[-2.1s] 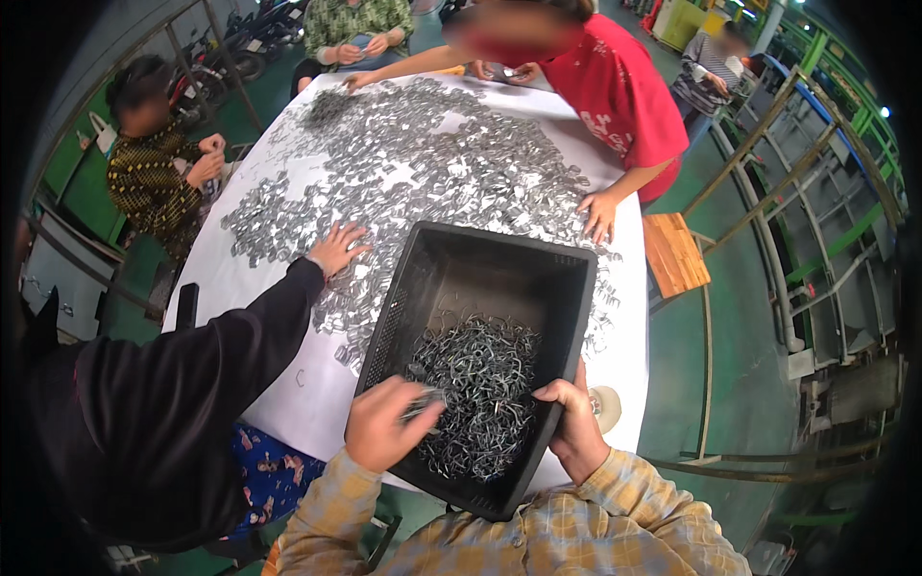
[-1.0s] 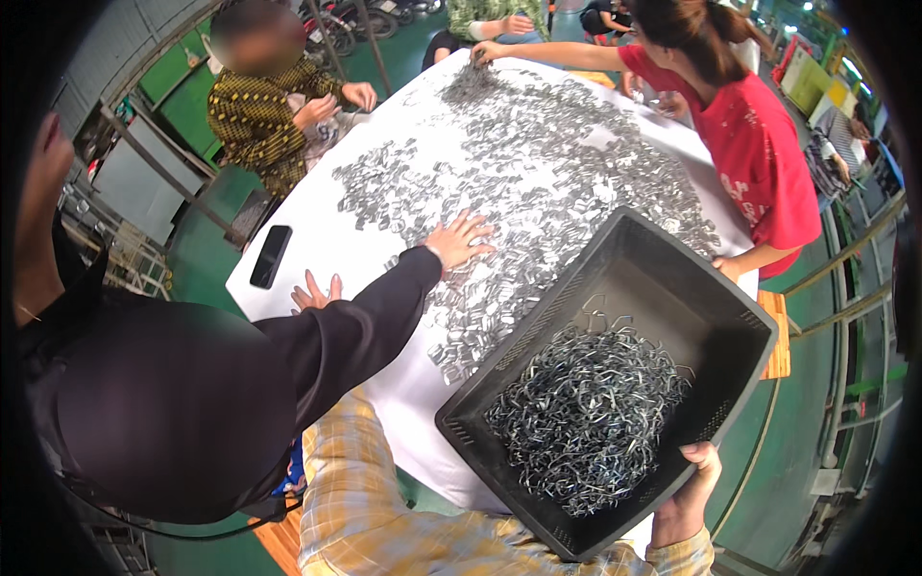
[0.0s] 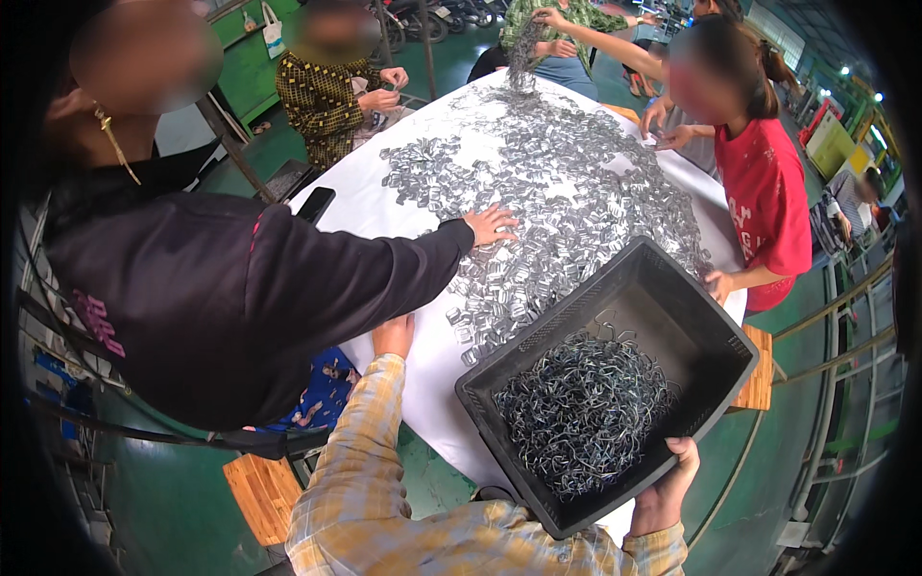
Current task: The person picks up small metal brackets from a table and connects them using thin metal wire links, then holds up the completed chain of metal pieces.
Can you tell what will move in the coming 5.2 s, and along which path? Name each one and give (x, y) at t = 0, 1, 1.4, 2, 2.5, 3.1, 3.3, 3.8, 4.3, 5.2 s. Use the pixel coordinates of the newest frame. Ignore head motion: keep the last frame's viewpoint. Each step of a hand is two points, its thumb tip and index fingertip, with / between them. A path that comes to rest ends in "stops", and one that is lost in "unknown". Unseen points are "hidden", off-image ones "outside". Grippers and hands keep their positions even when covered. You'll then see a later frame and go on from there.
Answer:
black plastic crate of wire hooks: (608, 384) (579, 431) (581, 435) (559, 437) (467, 513) (301, 520) (262, 489) (270, 499) stops
paper cup: (658, 453) (658, 453) (658, 453) (658, 453) (658, 453) (658, 453) (658, 453) (658, 453) (641, 440) (472, 404)
left hand: (410, 313)/(404, 308) (395, 333)/(394, 333) (417, 311)/(418, 314) (491, 406)/(480, 380) (433, 554)/(408, 534) (326, 565)/(316, 564) (280, 527)/(280, 529) (311, 511)/(308, 513) (595, 426)/(588, 398) (445, 416)/(423, 410)
right hand: (676, 436)/(672, 420) (656, 468)/(654, 445) (657, 471)/(654, 447) (650, 454)/(639, 432) (521, 511)/(515, 444) (624, 503)/(610, 489) (651, 485)/(643, 482) (645, 480)/(639, 482) (689, 480)/(685, 478) (714, 455)/(709, 455)

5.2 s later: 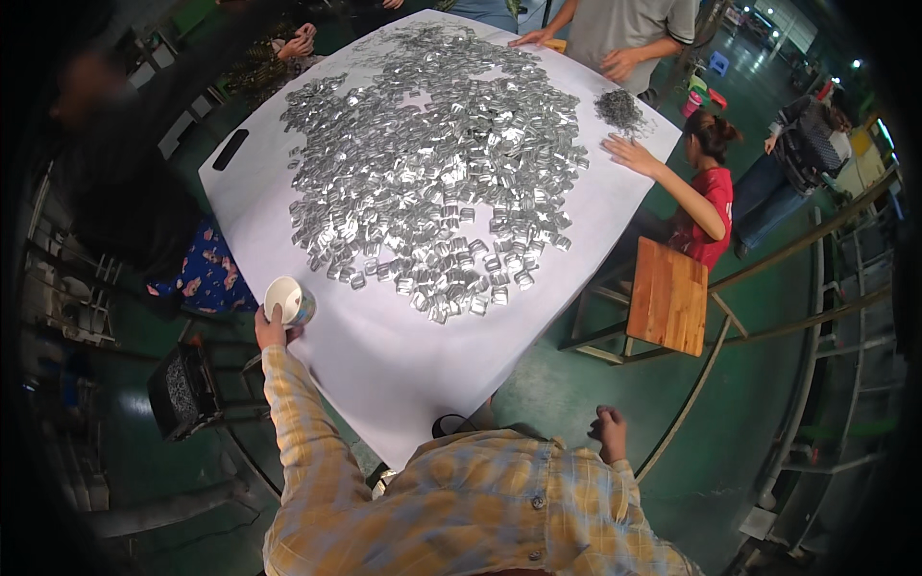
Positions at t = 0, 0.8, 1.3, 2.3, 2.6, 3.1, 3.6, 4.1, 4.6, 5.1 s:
stool with dark wooden seat: (668, 297) (668, 297) (668, 297) (668, 297) (668, 297) (668, 297) (664, 294) (660, 299) (674, 277) (674, 277)
left hand: (273, 314)/(264, 311) (390, 339)/(373, 328) (386, 338)/(375, 330) (401, 331)/(388, 321) (401, 328)/(390, 320) (400, 324)/(390, 318) (388, 326)/(378, 324) (384, 328)/(374, 327) (383, 328)/(371, 326) (569, 148)/(568, 129)
right hand: (601, 410)/(598, 410) (595, 242)/(615, 240) (588, 247)/(609, 242) (640, 417)/(630, 422) (631, 409)/(621, 412) (641, 407)/(635, 409) (656, 340)/(674, 336) (644, 338)/(660, 336) (624, 254)/(640, 244) (601, 200)/(625, 190)

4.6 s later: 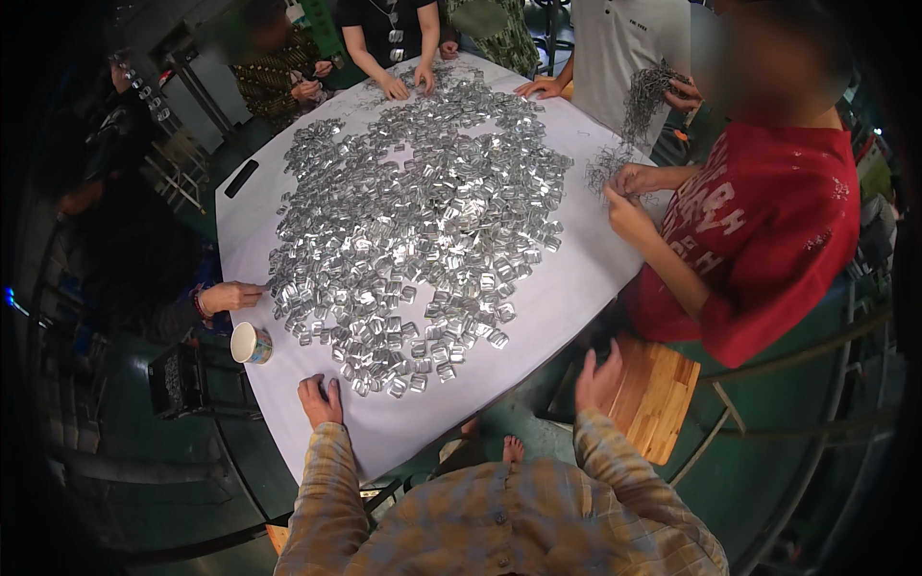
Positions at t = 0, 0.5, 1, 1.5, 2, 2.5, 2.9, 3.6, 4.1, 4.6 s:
bunch of wire hooks: (604, 171) (604, 171) (626, 182) (621, 200) (619, 197) (620, 201) (638, 210) (563, 189) (377, 346) (342, 419)
left hand: (331, 381)/(321, 376) (545, 228)/(547, 206) (627, 209)/(617, 161) (618, 208)/(612, 190) (634, 162)/(632, 161) (613, 229)/(607, 179) (642, 231)/(645, 213) (581, 189)/(574, 187) (402, 333)/(390, 328) (334, 408)/(329, 407)
right hand: (592, 353)/(616, 342) (582, 286)/(614, 277) (574, 291)/(609, 279) (572, 292)/(607, 280) unknown

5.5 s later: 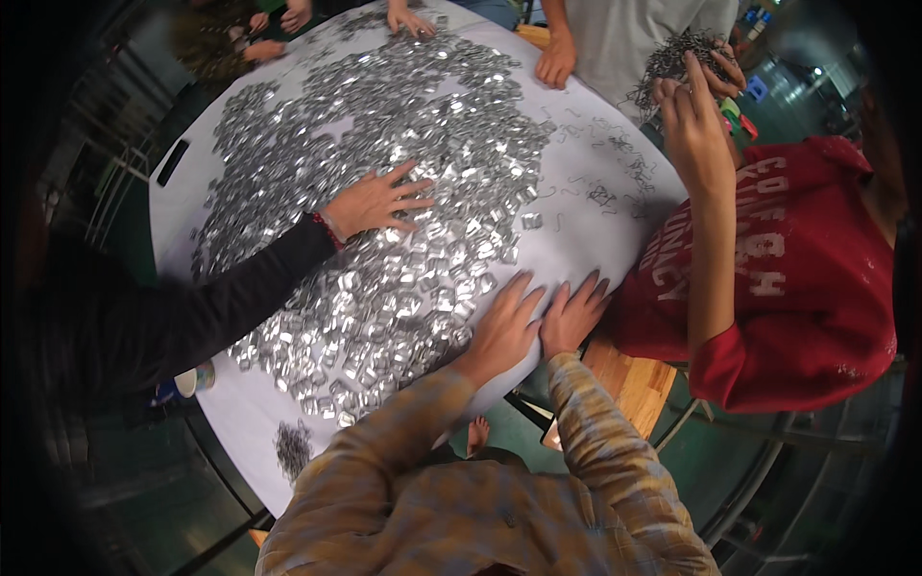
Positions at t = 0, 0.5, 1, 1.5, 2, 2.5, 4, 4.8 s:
stool with light wooden seat: (258, 537) (258, 537) (258, 537) (258, 537) (258, 537) (258, 537) (258, 537) (323, 546)
small handful of wire hooks: (612, 170) (612, 170) (639, 186) (636, 220) (605, 200) (613, 202) hidden hidden
left hand: (539, 325)/(542, 287) (615, 153)/(597, 119) (649, 174)/(652, 155) (632, 234)/(642, 225) (608, 234)/(609, 182) (619, 216)/(624, 207) (298, 489)/(287, 485) (357, 547)/(357, 541)
right hand: (563, 286)/(598, 273) (557, 301)/(588, 283) (557, 306)/(586, 284) (556, 301)/(587, 282) (552, 299)/(583, 283) (557, 298)/(585, 283) (589, 226)/(591, 223) (580, 236)/(604, 229)

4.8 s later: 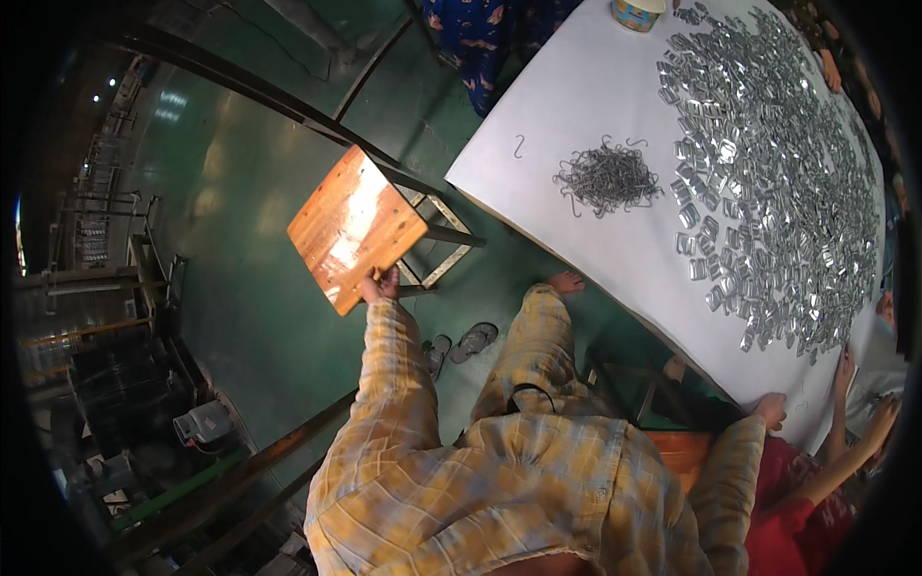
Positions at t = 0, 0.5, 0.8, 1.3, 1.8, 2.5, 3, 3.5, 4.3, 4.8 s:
stool with light wooden seat: (356, 229) (423, 315) (420, 329) hidden hidden hidden hidden hidden hidden hidden
small metal bracket: hidden hidden hidden hidden hidden hidden hidden (693, 271) (688, 264) (677, 297)
left hand: (367, 267)/(373, 263) (443, 361)/(458, 358) (450, 370)/(460, 373) (618, 303)/(621, 289) (616, 292)/(624, 287) (656, 285)/(659, 286) (618, 300)/(626, 304) (620, 142)/(624, 139) (657, 185)/(662, 181) (671, 285)/(680, 280)
right hand: (775, 386)/(777, 403) (778, 385)/(779, 392) (778, 382)/(779, 397) (715, 425)/(726, 426) (502, 382)/(494, 380) (516, 401)/(512, 397) (610, 400)/(617, 398) (675, 318)/(683, 320) (674, 262)/(687, 262) (663, 290)/(666, 291)

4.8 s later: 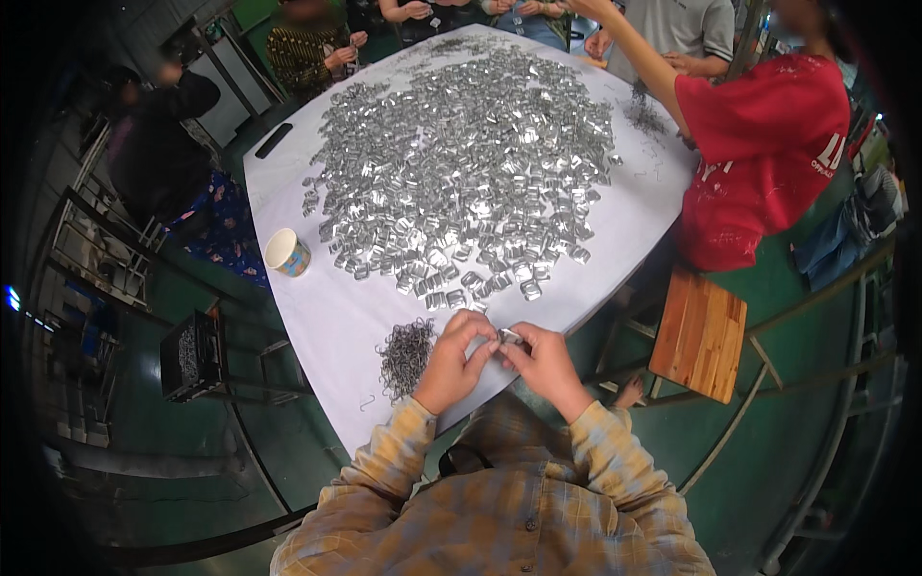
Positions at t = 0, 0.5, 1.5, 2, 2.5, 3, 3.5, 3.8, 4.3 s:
small metal bracket: (509, 337) (513, 343) (510, 345) (489, 348) (502, 347) (505, 354) (522, 335) (529, 343) (500, 360)
small metal bracket: (530, 289) (530, 289) (530, 289) (534, 287) (512, 317) (513, 332) (527, 324) (532, 332) (507, 350)
thin wire link: (497, 340) (501, 344) (503, 338) (486, 336) (502, 333) (506, 343) (510, 338) (504, 349) (495, 368)
thin wire link: (366, 402) (366, 402) (366, 402) (366, 402) (366, 402) (366, 402) (366, 402) (387, 390) (436, 361)
left hand: (494, 345)/(491, 337) (497, 349)/(495, 343) (496, 339)/(494, 333) (484, 343)/(481, 339) (497, 341)/(495, 335) (502, 362)/(500, 347) (366, 345)/(367, 334) (364, 405)/(364, 409) (438, 364)/(436, 361)
right hand: (501, 348)/(504, 343) (506, 352)/(514, 349) (507, 354)/(513, 349) (532, 291)/(548, 281) (512, 325)/(516, 310) (514, 337)/(518, 325) (533, 331)/(538, 316) (538, 336)/(543, 322) (513, 357)/(513, 343)

